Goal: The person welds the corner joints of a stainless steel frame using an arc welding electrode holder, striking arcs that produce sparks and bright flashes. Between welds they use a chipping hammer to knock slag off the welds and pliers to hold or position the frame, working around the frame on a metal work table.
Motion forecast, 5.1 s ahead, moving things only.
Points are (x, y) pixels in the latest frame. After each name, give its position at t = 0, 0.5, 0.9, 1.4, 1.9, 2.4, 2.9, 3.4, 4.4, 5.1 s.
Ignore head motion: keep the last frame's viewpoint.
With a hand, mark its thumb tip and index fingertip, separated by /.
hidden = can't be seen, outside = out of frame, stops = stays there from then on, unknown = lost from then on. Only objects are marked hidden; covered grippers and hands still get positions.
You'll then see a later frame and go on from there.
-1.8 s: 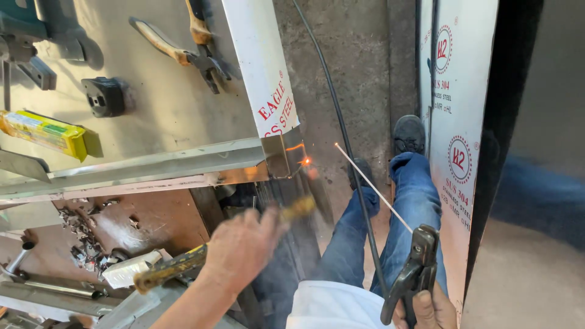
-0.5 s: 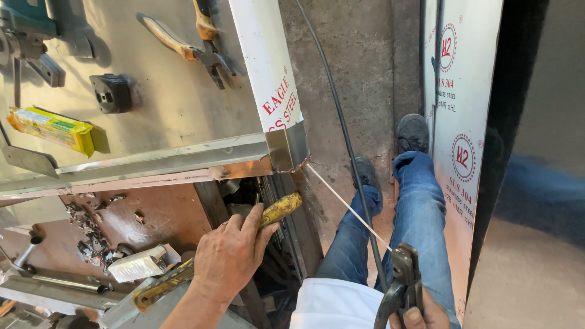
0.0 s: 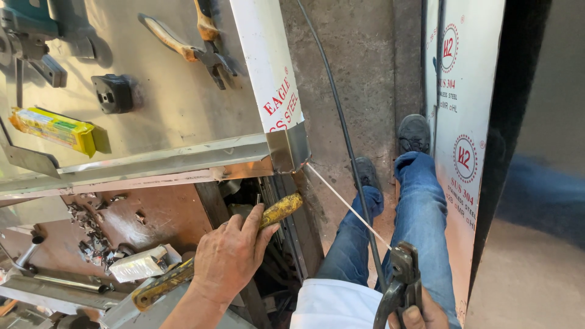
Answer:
yellow-handled chipping hammer: (229, 243) (229, 243) (229, 244) (232, 242) (231, 235) (247, 218) (228, 236) (229, 237) (160, 170) (169, 136)
black electrode holder with welding rod: (403, 286) (402, 284) (411, 285) (414, 280) (423, 278) (424, 276) (432, 280) (426, 291) (429, 306) outside
left hand: (274, 228)/(259, 204) (274, 228)/(258, 206) (274, 228)/(260, 204) (276, 229)/(261, 205) (283, 231)/(270, 208) (296, 224)/(285, 200) (277, 241)/(266, 213) (261, 237)/(247, 212) (154, 149)/(145, 149) (253, 201)/(254, 164)
right hand: (411, 301)/(403, 276) (412, 299)/(403, 270) (416, 296)/(411, 270) (421, 301)/(412, 275) (430, 303)/(412, 281) (428, 297)/(408, 280) (436, 304)/(408, 285) (429, 320)/(408, 288) outside/(413, 295) outside/(377, 318)

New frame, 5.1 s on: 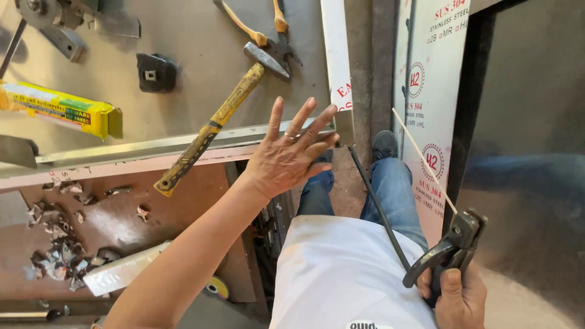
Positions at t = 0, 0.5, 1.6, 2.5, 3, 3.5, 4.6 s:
black electrode holder with welding rod: (455, 252) (397, 268) (409, 230) (417, 229) (430, 218) (392, 70) (447, 279)
left hand: (332, 166)/(335, 134) (307, 138)/(280, 138) (318, 132)/(290, 135) (318, 136)/(289, 141) (314, 137)/(284, 142) (314, 137)/(286, 141) (310, 130)/(283, 137)
right hand: (454, 272)/(435, 254) (392, 285)/(396, 279) (400, 243)/(389, 241) (408, 244)/(397, 238) (418, 225)/(408, 228) (337, 134)/(422, 68) (434, 301)/(458, 283)

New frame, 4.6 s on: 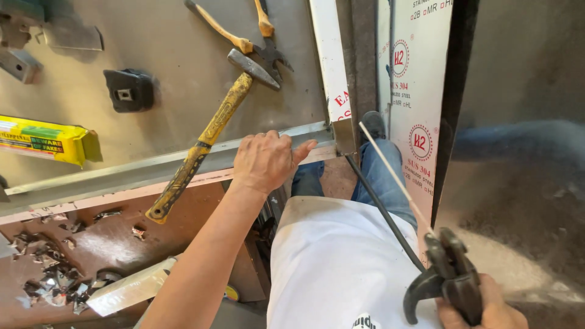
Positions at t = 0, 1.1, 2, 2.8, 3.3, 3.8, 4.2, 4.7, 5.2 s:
yellow-handled chipping hammer: (207, 137) (207, 137) (207, 137) (207, 137) (207, 137) (207, 138) (339, 244) (312, 222) (327, 218)
black electrode holder with welding rod: (454, 276) (415, 271) (414, 270) (419, 272) (431, 263) (495, 242) (549, 221) (502, 257) (491, 264)
left hand: (312, 147)/(284, 153) (313, 145)/(285, 157) (313, 147)/(284, 158) (314, 146)/(286, 157) (313, 144)/(285, 155) (244, 115)/(222, 118) (364, 230)/(347, 228) (326, 212)/(309, 204) (336, 199)/(323, 188)
right hand: (444, 298)/(464, 278) (414, 294)/(430, 274) (419, 291)/(424, 276) (422, 292)/(438, 278) (424, 283)/(438, 274) (467, 263)/(479, 251) (517, 241)/(526, 236) (473, 275)/(486, 273) (459, 282)/(471, 277)

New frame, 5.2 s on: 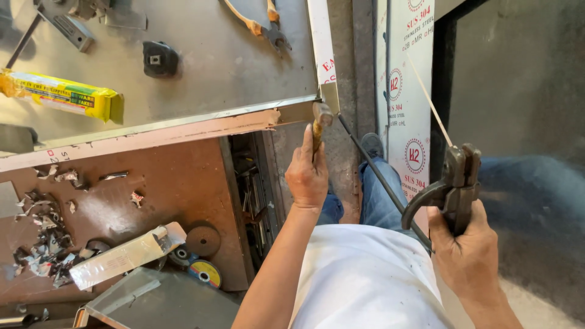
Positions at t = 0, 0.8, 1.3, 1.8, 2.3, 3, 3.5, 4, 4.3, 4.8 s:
yellow-handled chipping hammer: (311, 160) (306, 179) (287, 169) (288, 155) (288, 156) (302, 160) (290, 176) (314, 227) (305, 234) (291, 229)
black electrode holder with welding rod: (460, 189) (478, 180) (456, 197) (452, 203) (445, 202) (474, 170) (462, 186) (393, 227) (369, 232) (355, 229)
left hand: (320, 144)/(307, 124) (340, 165)/(329, 152) (322, 142)/(300, 142) (317, 139)/(296, 140) (313, 141)/(295, 143) (317, 149)/(325, 115) (312, 160)/(301, 153) (339, 224)/(321, 222) (335, 236)/(317, 233) (318, 226)/(301, 226)
right hand: (431, 209)/(445, 210) (443, 196)/(453, 196) (425, 212)/(432, 212) (425, 216)/(431, 214) (418, 215)/(424, 215) (441, 188)/(447, 186) (441, 203)/(447, 198) (387, 246)/(400, 236) (356, 250)/(372, 246) (344, 247)/(361, 236)

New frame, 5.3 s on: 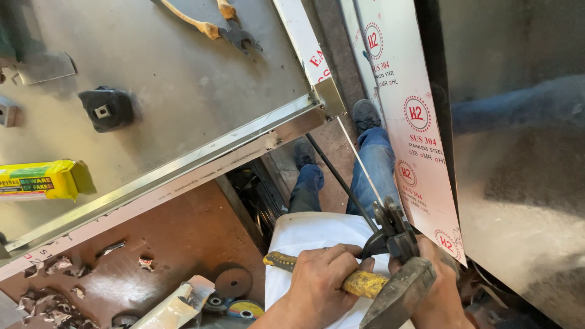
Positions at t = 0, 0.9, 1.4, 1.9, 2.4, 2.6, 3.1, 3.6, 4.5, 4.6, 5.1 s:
yellow-handled chipping hammer: (343, 277) (341, 278) (343, 279) (295, 223) (284, 183) (286, 183) (268, 185) (269, 192) (299, 192) (301, 191) (398, 165)
black electrode holder with welding rod: (399, 238) (399, 240) (402, 242) (430, 229) (433, 232) (437, 233) (435, 235) (433, 238) (461, 192) (473, 182) (495, 122)
left hand: (373, 267)/(352, 273) (370, 268)/(350, 274) (372, 271)/(356, 273) (326, 216)/(313, 209) (316, 161)/(303, 163) (321, 160)/(305, 156) (316, 183)/(307, 161) (323, 182)/(313, 157) (343, 176)/(328, 160) (343, 172)/(326, 160) (438, 170)/(403, 129)
right hand: (397, 263)/(408, 244) (399, 270)/(405, 255) (398, 263)/(412, 231) (408, 246)/(423, 240) (412, 248)/(424, 241) (414, 251)/(424, 243) (413, 252)/(426, 248) (412, 256)/(424, 248) (446, 209)/(456, 194) (455, 200)/(464, 188) (484, 149)/(487, 130)

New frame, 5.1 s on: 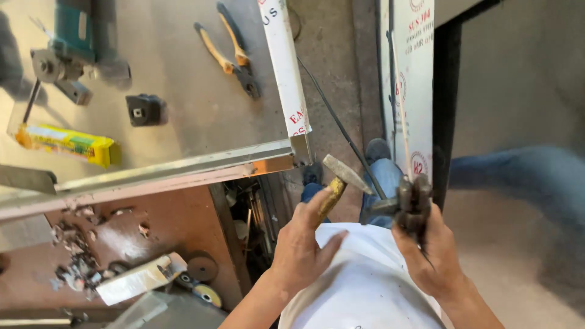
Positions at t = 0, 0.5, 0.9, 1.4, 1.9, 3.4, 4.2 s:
yellow-handled chipping hammer: (315, 219) (324, 243) (431, 193) (350, 219) (349, 220) (344, 218) (341, 219)
black electrode holder with welding rod: (413, 208) (300, 251) (228, 246) (193, 154) (215, 149) stops
left hand: (344, 233)/(329, 193) (350, 266)/(345, 258) (280, 247)/(266, 220) (237, 166)/(229, 162) (247, 163)/(237, 166) stops
right hand: (398, 227)/(407, 213) (341, 243)/(341, 222) (446, 193)/(436, 168) (340, 178)/(338, 186) (344, 180)/(339, 185) (346, 181)/(339, 187) (341, 182)/(336, 190)

